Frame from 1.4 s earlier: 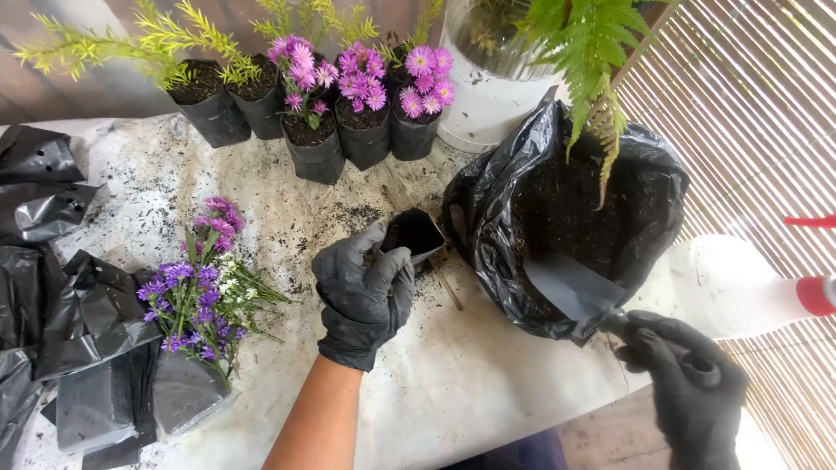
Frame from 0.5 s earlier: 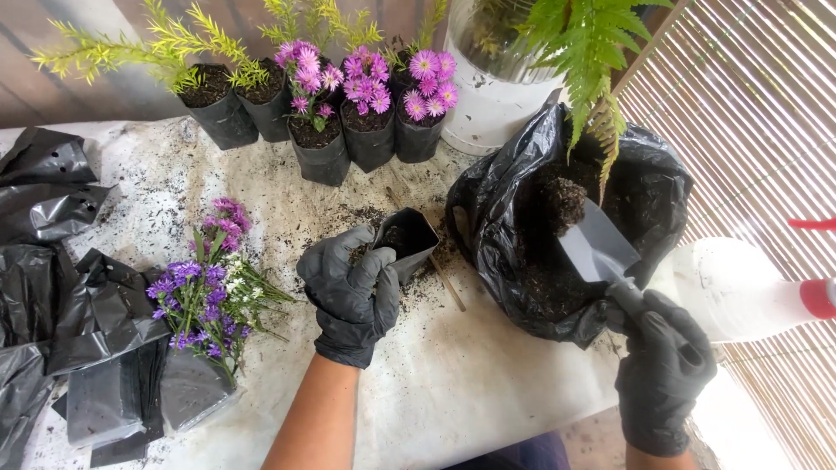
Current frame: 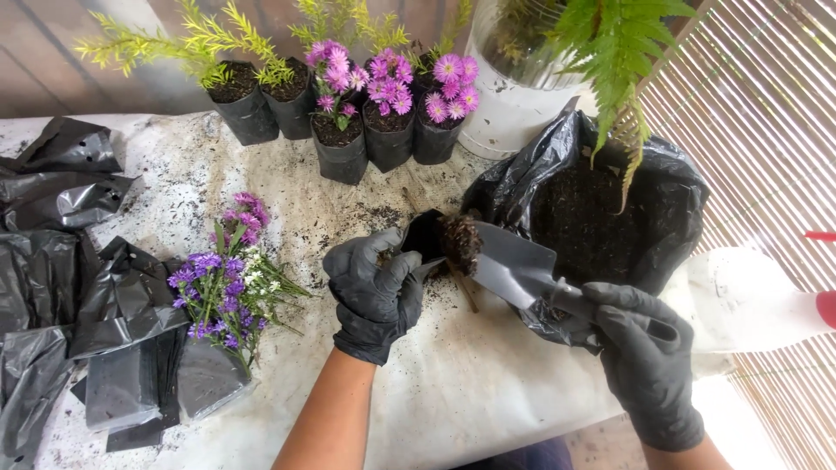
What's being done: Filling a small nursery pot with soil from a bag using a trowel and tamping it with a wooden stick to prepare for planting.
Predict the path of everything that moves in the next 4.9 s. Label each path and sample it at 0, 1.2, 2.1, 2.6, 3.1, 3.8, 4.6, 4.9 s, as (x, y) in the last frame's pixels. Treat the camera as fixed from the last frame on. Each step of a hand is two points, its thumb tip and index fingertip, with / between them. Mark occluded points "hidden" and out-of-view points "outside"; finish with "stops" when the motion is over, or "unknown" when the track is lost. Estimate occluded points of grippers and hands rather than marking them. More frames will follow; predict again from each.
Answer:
dark gray hand trowel: (539, 283) (604, 275) (634, 282) (533, 284) (474, 223) (595, 300) (621, 280) (576, 280)
left hand: (414, 271)/(420, 253) (409, 266)/(413, 254) (415, 263)/(416, 251) (411, 268)/(419, 251) (409, 272)/(412, 254) (428, 270)/(427, 255) (387, 244)/(382, 225) (395, 240)/(385, 236)
right hand: (603, 310)/(593, 294) (611, 311)/(618, 295) (676, 326)/(669, 318) (589, 318)/(578, 304) (524, 176)/(502, 187) (629, 324)/(629, 318) (660, 321)/(654, 311) (638, 318)/(626, 302)

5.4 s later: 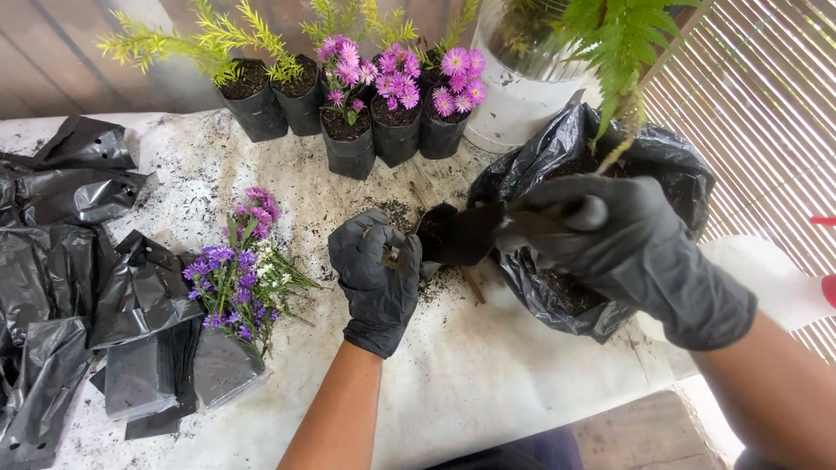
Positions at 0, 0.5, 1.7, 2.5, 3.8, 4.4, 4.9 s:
dark gray hand trowel: (494, 227) (577, 233) (508, 256) stops
small black plastic nursery pot: (435, 238) (446, 233) (418, 215) (417, 219) (401, 225) stops
thin wooden stick: (468, 277) (468, 277) (530, 164) (453, 200) (458, 190) (452, 196) (426, 205)
left hand: (413, 238)/(401, 238) (432, 230)/(432, 202) (403, 221)/(353, 172) (389, 215)/(357, 180) (374, 213)/(327, 175) (411, 219)/(351, 167) (400, 220)/(358, 172)
right hand: (527, 234)/(525, 217) (604, 227)/(581, 210) (582, 157)/(554, 147) (430, 185)/(429, 204) (462, 152)/(457, 180) (454, 160)/(448, 183) (405, 188)/(411, 207)

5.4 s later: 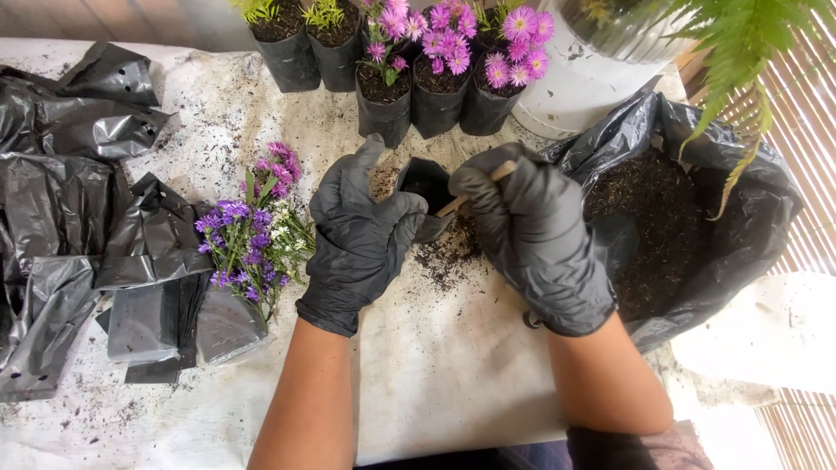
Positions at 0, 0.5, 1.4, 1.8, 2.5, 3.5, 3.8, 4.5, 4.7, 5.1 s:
dark gray hand trowel: (596, 258) (596, 258) (596, 258) (625, 266) (713, 234) (660, 288) (676, 288) (651, 282) (598, 272) (540, 257)
thin wooden stick: (473, 191) (480, 196) (497, 257) (483, 277) stops
left hand: (413, 192)/(395, 145) (419, 210)/(413, 173) (416, 214)/(416, 180) (416, 215)/(412, 183) (430, 202)/(411, 156) (404, 204)/(406, 165) (394, 204)/(398, 162) (386, 187)/(403, 157) (391, 197)/(413, 160) (393, 208)/(416, 157)
right hand: (453, 164)/(454, 188) (455, 168)/(462, 185) (510, 297)/(488, 245) (573, 303)/(588, 305) (701, 243)/(690, 270) (679, 317)/(671, 294) (710, 328)/(687, 299) (708, 325)/(674, 300) (657, 310)/(631, 284) (603, 268)/(564, 262)

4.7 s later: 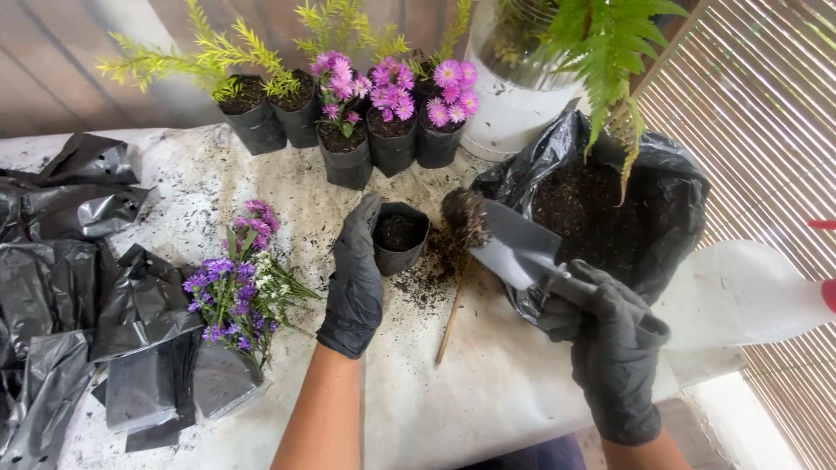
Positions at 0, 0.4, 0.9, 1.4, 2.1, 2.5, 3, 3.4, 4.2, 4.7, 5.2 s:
dark gray hand trowel: (541, 264) (491, 258) (457, 207) (622, 245) (613, 271) (643, 268) (530, 269) (487, 255) (634, 228) (599, 271) (627, 272)
left hand: (357, 229)/(374, 195) (360, 238)/(376, 193) (362, 236)/(380, 197) (358, 245)/(377, 200) (366, 239)/(380, 201) (367, 235)/(383, 201) (362, 245)/(376, 198) (363, 245)/(377, 197) stops
right hand: (597, 288)/(574, 272) (542, 259)/(514, 261) (483, 180)/(487, 207) (631, 263)/(639, 244) (650, 294)/(626, 281) (683, 304)/(662, 289) (585, 297)/(566, 276) (542, 264)/(520, 251) (657, 238)/(663, 226) (631, 287)/(615, 275) (670, 297)/(642, 289)

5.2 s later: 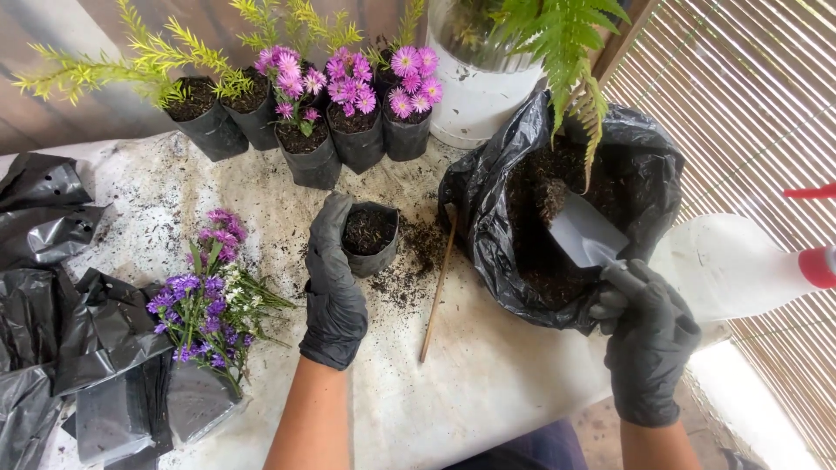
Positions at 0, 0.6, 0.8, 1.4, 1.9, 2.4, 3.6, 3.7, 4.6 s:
dark gray hand trowel: (604, 256) (483, 262) (455, 241) (508, 197) (503, 235) stops
left hand: (333, 250)/(346, 203) (331, 248)/(343, 202) (333, 251)/(342, 203) (319, 240)/(314, 199) (353, 238)/(335, 265) (335, 228)/(333, 237) (354, 243)/(355, 239) (350, 244)/(350, 234) (348, 250)/(351, 226)
right hand: (648, 279)/(620, 272) (543, 265)/(513, 259) (503, 230)/(481, 230) (527, 222)/(511, 198) (440, 255)/(465, 255) (378, 209)/(389, 217) (369, 206)/(371, 191) (377, 204)/(380, 186) (388, 194)/(377, 187)

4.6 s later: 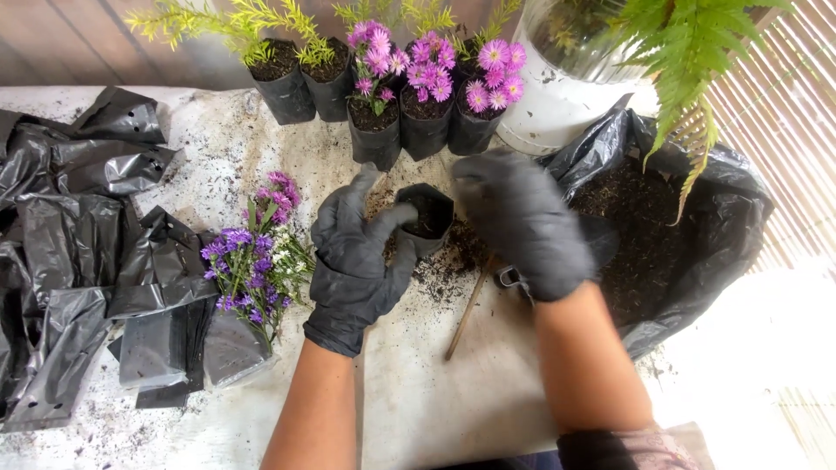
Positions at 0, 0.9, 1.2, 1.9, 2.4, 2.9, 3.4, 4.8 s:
dark gray hand trowel: (575, 253) (652, 298) (639, 292) (638, 276) (666, 280) (520, 275) (480, 211) (666, 278)
left hand: (405, 239)/(414, 216) (392, 219)/(382, 190) (395, 222)/(384, 193) (394, 229)/(387, 189) (357, 219)/(381, 181) (373, 223)/(394, 180) (387, 224)/(391, 178) (374, 226)/(399, 185)
right hand: (457, 190)/(447, 182) (649, 323)/(656, 303) (649, 323)/(634, 309) (640, 289)/(643, 278) (694, 319)/(683, 299) (557, 298)/(538, 279) (529, 146)/(524, 197) (688, 303)/(677, 289)

